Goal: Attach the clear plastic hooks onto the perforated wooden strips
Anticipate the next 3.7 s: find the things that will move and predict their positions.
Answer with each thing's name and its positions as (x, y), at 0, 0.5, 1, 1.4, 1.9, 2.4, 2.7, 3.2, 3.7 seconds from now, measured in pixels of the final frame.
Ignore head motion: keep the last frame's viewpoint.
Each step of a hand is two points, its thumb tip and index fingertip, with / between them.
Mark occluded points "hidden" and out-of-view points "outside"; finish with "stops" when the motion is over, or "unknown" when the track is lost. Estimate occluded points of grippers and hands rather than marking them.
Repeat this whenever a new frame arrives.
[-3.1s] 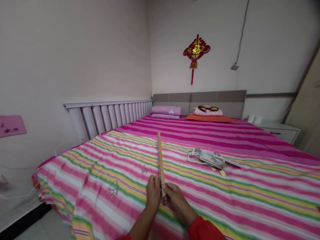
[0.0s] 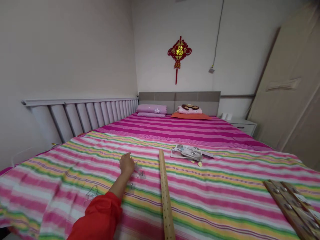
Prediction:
perforated wooden strip: (166, 193) (166, 190) (165, 187) (169, 189) (171, 191) (166, 211) (153, 207) stops
perforated wooden strip: (286, 210) (286, 210) (286, 210) outside outside (212, 195) (170, 172) (147, 165) (148, 170)
left hand: (134, 157)/(135, 155) (166, 199)/(164, 193) (167, 197)/(162, 195) (169, 198)/(163, 192) (167, 198)/(164, 191) (159, 195)/(157, 191) (154, 182)/(160, 188) (145, 174)/(146, 184) (143, 174)/(146, 181)

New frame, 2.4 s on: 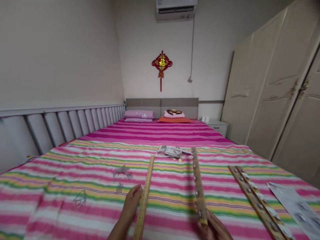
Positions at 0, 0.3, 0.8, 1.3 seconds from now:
perforated wooden strip: (146, 193) (135, 188) stops
perforated wooden strip: (183, 180) (152, 167) (133, 165) (134, 170)
left hand: (144, 187)/(143, 186) (138, 177)/(144, 182) (131, 173)/(133, 181) (130, 173)/(133, 179)

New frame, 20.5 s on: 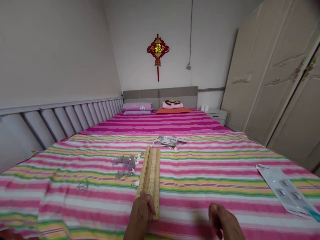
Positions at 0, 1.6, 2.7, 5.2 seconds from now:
small white plastic hook: (137, 183) (149, 187) (179, 213) (176, 209)
left hand: (144, 191)/(152, 215) (146, 184)/(146, 184) (176, 220)/(176, 218) (136, 178)/(138, 181)

